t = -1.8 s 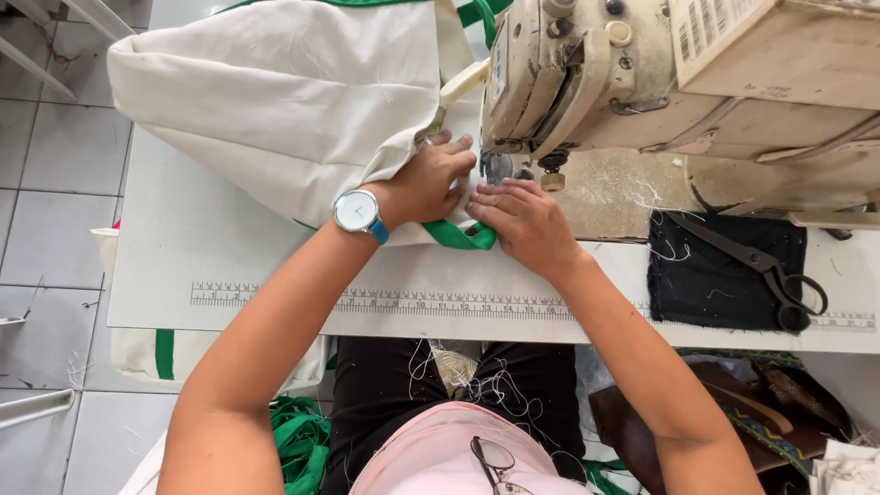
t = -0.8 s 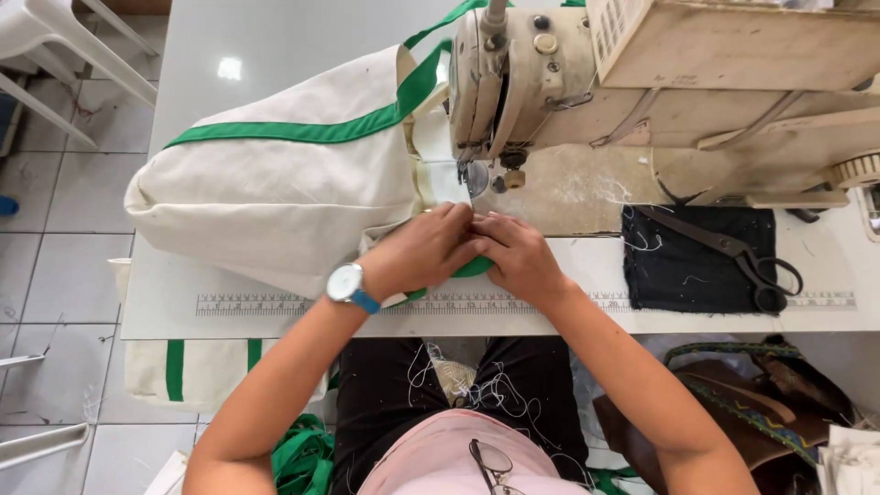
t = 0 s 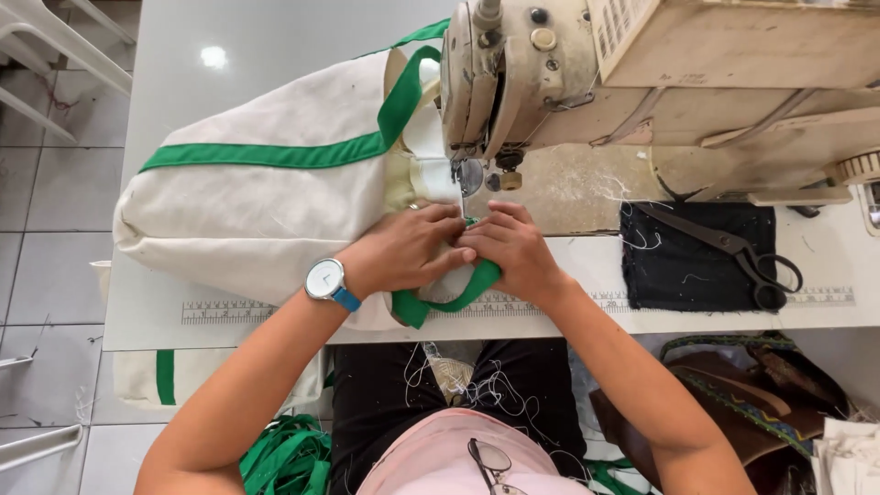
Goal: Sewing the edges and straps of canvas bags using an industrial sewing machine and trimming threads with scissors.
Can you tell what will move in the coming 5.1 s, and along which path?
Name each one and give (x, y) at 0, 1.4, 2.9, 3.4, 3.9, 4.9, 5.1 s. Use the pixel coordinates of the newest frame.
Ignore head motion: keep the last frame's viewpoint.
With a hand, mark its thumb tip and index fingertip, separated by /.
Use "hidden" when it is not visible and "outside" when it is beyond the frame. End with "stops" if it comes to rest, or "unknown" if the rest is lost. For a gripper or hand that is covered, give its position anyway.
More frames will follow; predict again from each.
white canvas tote bag with green straps: (282, 190) (267, 142) (264, 168) (245, 205) (206, 247) (194, 254) (197, 256)
large black scissors: (736, 247) (736, 247) (736, 247) (736, 247) (736, 247) (737, 272) (699, 287)
left hand: (476, 253)/(465, 233) (421, 197)/(430, 193) (448, 203)/(438, 155) (433, 249)/(428, 201) (417, 275)/(404, 244) (420, 238)/(403, 224) (412, 263)/(400, 230)
right hand: (458, 253)/(454, 246) (770, 199)/(773, 190) unknown

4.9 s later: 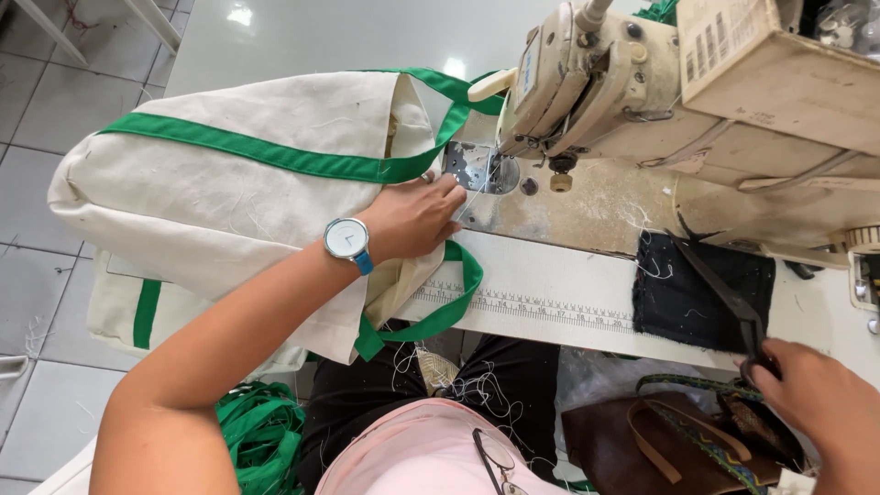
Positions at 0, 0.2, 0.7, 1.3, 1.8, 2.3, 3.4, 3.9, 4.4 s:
white canvas tote bag with green straps: (247, 193) (248, 196) (238, 187) (228, 180) (220, 178) (230, 179) (202, 234) outside hidden
large black scissors: (743, 313) (707, 321) (555, 319) (513, 290) (490, 292) (607, 323) (711, 274) stops
left hand: (461, 225)/(448, 207) (448, 248)/(443, 214) (440, 235)/(419, 226) (445, 210)/(421, 204) (444, 205)/(433, 206) (487, 218)/(489, 219) (170, 223)/(178, 206) outside outside
right hand: (753, 364)/(769, 374) (730, 388)/(728, 366) (571, 376)/(604, 374) (533, 340)/(556, 350) (512, 335)/(525, 350) (629, 383)/(642, 395) (413, 293)/(370, 251) (232, 339)/(194, 311) unknown

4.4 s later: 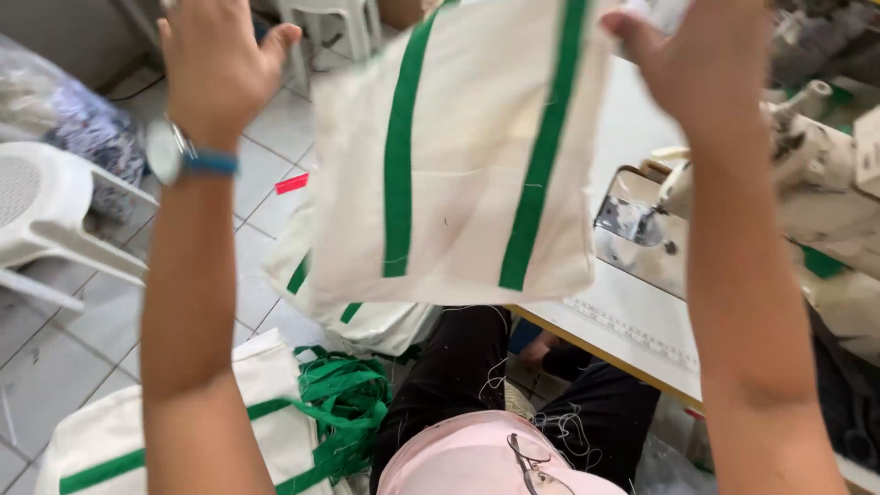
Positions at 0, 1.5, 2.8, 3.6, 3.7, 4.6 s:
white canvas tote bag with green straps: hidden (444, 195) (443, 188) (428, 213) (428, 213) (439, 225)
left hand: (302, 44)/outside (435, 261)/(429, 237) (411, 251)/(413, 256) (533, 348)/(552, 328) (564, 366)/(596, 321) (365, 196)/(350, 190)

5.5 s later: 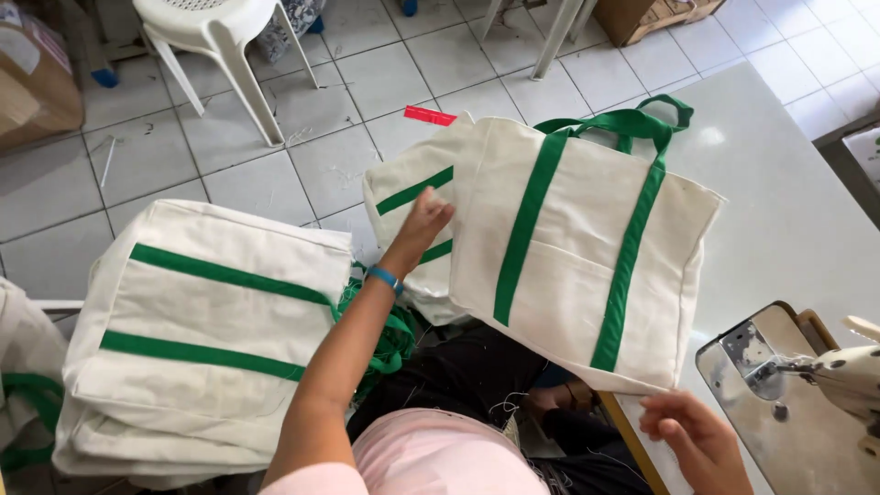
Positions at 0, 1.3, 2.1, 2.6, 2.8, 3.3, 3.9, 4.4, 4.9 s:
white canvas tote bag with green straps: (577, 250) (624, 282) (620, 282) (634, 283) (635, 284) (633, 283) (586, 253) (595, 262) (603, 271)
left hand: (451, 209)/(432, 194) (611, 169)/(620, 143) (673, 183)/(672, 188) (542, 299)/(537, 283) (539, 289)/(529, 288) (635, 274)/(633, 275) (664, 317)/(671, 318) (714, 331)/(708, 332) (708, 343)/(720, 343)
right hand: (658, 414)/(641, 408) (616, 392)/(646, 352) (739, 362)/(740, 369) (788, 399)/(772, 395) (790, 405)/(771, 401) (760, 393)/(750, 396) outside outside/(736, 494) outside

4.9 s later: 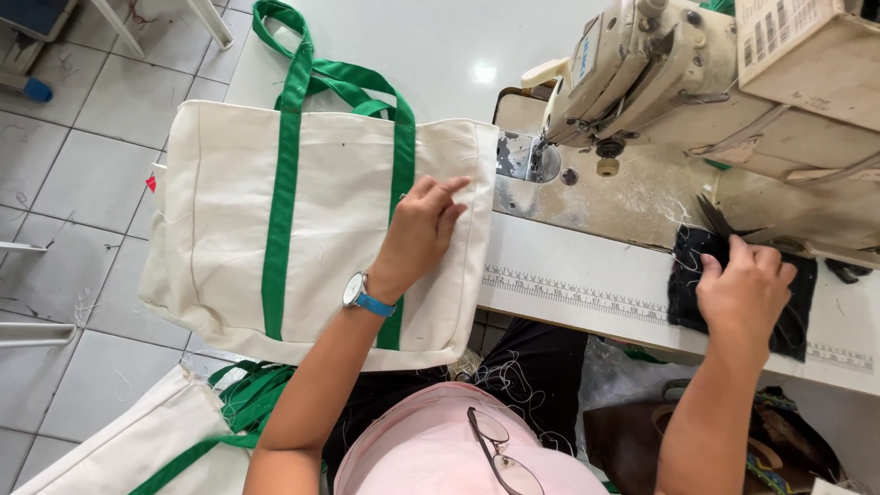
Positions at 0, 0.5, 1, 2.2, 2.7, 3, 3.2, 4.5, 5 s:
white canvas tote bag with green straps: (327, 231) (325, 234) (327, 233) (324, 239) (276, 255) outside outside hidden hidden
white canvas tote bag with green straps: (151, 447) (151, 447) (151, 447) (151, 447) (151, 447) (151, 447) (151, 447) outside (140, 430)
large black scissors: (743, 261) (738, 265) (563, 241) (728, 265) (732, 265) (727, 256) (729, 259) hidden hidden
left hand: (455, 203)/(463, 194) (454, 207)/(448, 213) (461, 209)/(456, 213) (395, 244)/(370, 183) (93, 232)/(86, 288) unknown
right hand: (711, 254)/(733, 239) (720, 252)/(727, 240) (502, 232)/(529, 235) (706, 244)/(703, 218) (715, 242)/(721, 219) stops

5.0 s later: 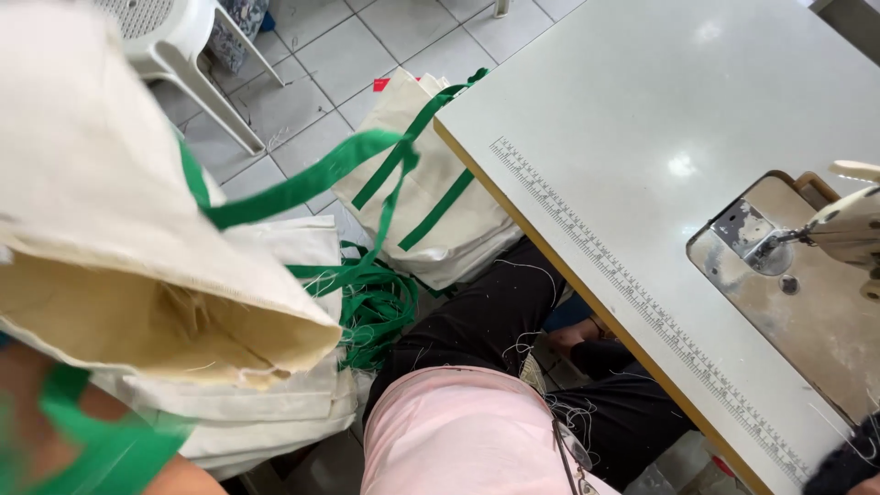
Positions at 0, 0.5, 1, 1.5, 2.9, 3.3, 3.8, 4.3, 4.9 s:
white canvas tote bag with green straps: (417, 206) (612, 112) (677, 136) (701, 139) (714, 113) (731, 110) (696, 101) (660, 131) (693, 114)

